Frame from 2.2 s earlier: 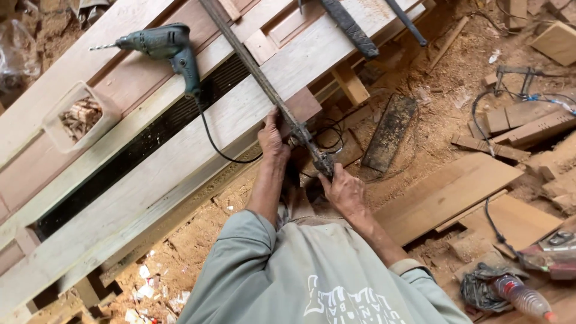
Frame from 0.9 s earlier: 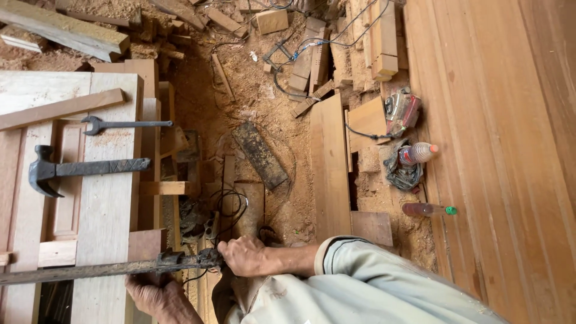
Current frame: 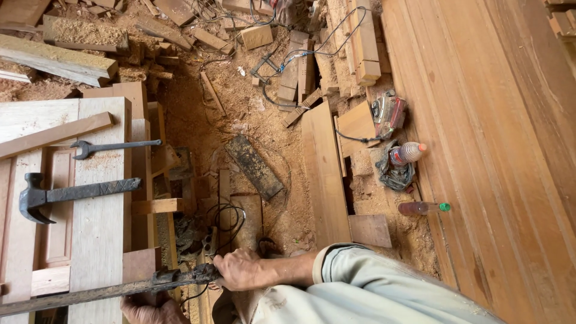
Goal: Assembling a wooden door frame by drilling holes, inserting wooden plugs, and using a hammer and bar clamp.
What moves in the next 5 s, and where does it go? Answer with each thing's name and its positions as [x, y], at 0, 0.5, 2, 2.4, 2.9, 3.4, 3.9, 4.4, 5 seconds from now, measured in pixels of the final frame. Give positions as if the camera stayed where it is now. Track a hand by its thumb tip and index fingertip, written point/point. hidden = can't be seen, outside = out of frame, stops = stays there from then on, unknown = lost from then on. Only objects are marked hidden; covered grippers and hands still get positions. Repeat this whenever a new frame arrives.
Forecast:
long steel bar clamp: [49, 302] [58, 300] outside outside [55, 305] outside outside outside outside
dark open-ended wrench: [115, 147] [115, 147] [107, 156] [150, 172] [252, 249] [256, 314] outside outside outside
left hand: [127, 290]/[126, 276] [135, 278]/[127, 272] [125, 298]/[143, 286] [129, 294]/[154, 283] [133, 291]/[149, 282] [141, 290]/[154, 290] [149, 308]/[169, 294] [174, 289]/[189, 293] [180, 281]/[194, 275]
right hand: [216, 282]/[227, 272] [219, 286]/[224, 281] [130, 159]/[131, 154] [169, 184]/[173, 198] [261, 267]/[264, 250] outside/[262, 300] outside outside outside

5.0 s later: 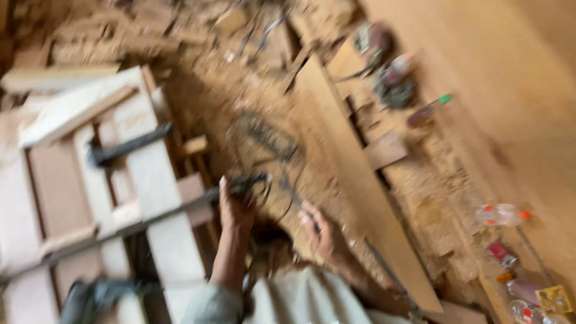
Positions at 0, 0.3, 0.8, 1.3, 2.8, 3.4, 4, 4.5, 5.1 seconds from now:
long steel bar clamp: [76, 248] [72, 253] [72, 253] [77, 251] [111, 237] [109, 240] [80, 242] [69, 255] [69, 255]
dark open-ended wrench: [300, 200] [296, 207] [280, 210] [274, 199] [265, 180] [258, 162] [259, 153] [258, 175] [284, 205]
left hand: [223, 179]/[234, 182] [223, 179]/[238, 182] [226, 181]/[239, 184] [229, 178]/[240, 181] [234, 177]/[238, 179] [234, 178]/[240, 180] [238, 180]/[242, 179] [248, 173]/[266, 188] [276, 182]/[276, 188]
right hand: [306, 219]/[302, 205] [307, 225]/[300, 210] [290, 226]/[283, 213] [279, 227]/[276, 214] [265, 182]/[272, 195] [262, 157]/[248, 161] [243, 109]/[241, 125] [277, 143]/[267, 149] [302, 230]/[294, 201]

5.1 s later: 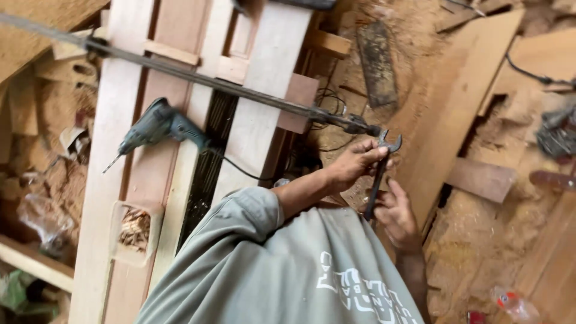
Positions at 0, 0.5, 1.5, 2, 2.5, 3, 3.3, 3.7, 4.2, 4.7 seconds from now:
dark open-ended wrench: [379, 176] [371, 160] [366, 147] [363, 153] [362, 150] [368, 155] [370, 162] [380, 162] [361, 163] [365, 166]
left hand: [391, 150]/[384, 154] [371, 145]/[349, 142] [375, 139]/[368, 135] [351, 100]/[350, 113] [357, 109]/[354, 119] [363, 111]/[359, 120] [353, 106]/[357, 120] [362, 111]/[363, 118] [354, 105]/[359, 114] [356, 108]/[358, 118]
right hand: [378, 210]/[390, 178] [363, 177]/[364, 171] [351, 145]/[354, 138] [359, 150]/[348, 156] [361, 151]/[350, 158] [358, 163]/[358, 167] [371, 170]/[365, 171] [378, 171]/[368, 175] [356, 179]/[364, 171] [383, 196]/[380, 171]

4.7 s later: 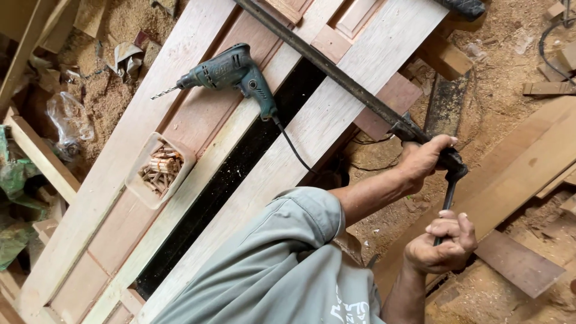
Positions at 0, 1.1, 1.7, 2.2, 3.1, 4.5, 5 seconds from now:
long steel bar clamp: [268, 21] [272, 22] [266, 12] [253, 4] stops
dark open-ended wrench: [446, 207] [479, 193] [495, 188] [358, 58] [194, 26] hidden hidden
black claw hammer: [461, 5] [461, 5] [461, 5] outside [472, 152] [367, 50] [368, 19]
left hand: [455, 140]/[451, 152] [452, 141]/[446, 150] [460, 136]/[441, 150] [344, 91]/[342, 98] [194, 48]/[187, 48] unknown
right hand: [460, 249]/[463, 220] [562, 193]/[513, 181] [567, 171]/[529, 169] outside [464, 114]/[450, 116] [356, 64]/[365, 53] [361, 25]/[371, 17]

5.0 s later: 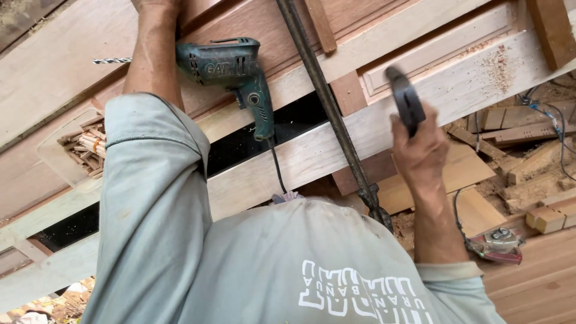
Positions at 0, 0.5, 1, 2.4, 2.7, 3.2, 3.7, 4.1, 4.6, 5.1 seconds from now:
black claw hammer: [409, 106] [471, 59] [485, 47] stops
teal corded electric drill: [227, 65] [227, 65] [227, 65] [236, 53] [245, 77] [376, 262] outside outside [525, 297] [501, 219]
right hand: [401, 112]/[413, 107] [437, 78]/[463, 60] [383, 102]/[390, 95] [317, 232]/[316, 218] [335, 240]/[332, 220] [365, 286]/[392, 239] outside outside [537, 320]/[549, 259] [528, 256]/[531, 204]

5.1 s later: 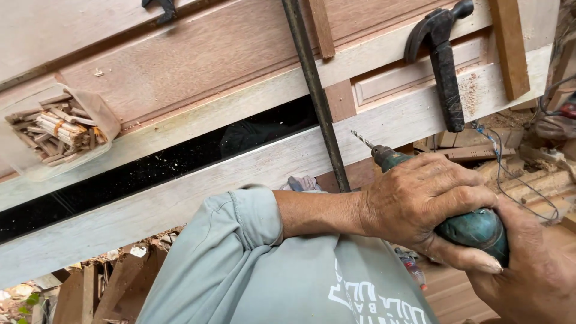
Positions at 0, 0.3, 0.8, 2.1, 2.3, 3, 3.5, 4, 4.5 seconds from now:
teal corded electric drill: [450, 209] [440, 202] [436, 200] [437, 187] [436, 186] [423, 179] stops
left hand: [495, 268]/[493, 198] [481, 254]/[478, 188] [474, 249]/[470, 185] [473, 228]/[462, 166] [470, 225]/[461, 166] [452, 212]/[446, 158] [451, 209]/[445, 156] [450, 208]/[446, 155] [456, 213]/[450, 158]
right hand: [467, 241]/[471, 199] [470, 224]/[485, 192] [460, 223]/[477, 185] [472, 226]/[488, 176] [470, 222]/[486, 175] [449, 223]/[469, 164] [447, 221]/[465, 165] [447, 219]/[463, 167] [450, 222]/[468, 170]

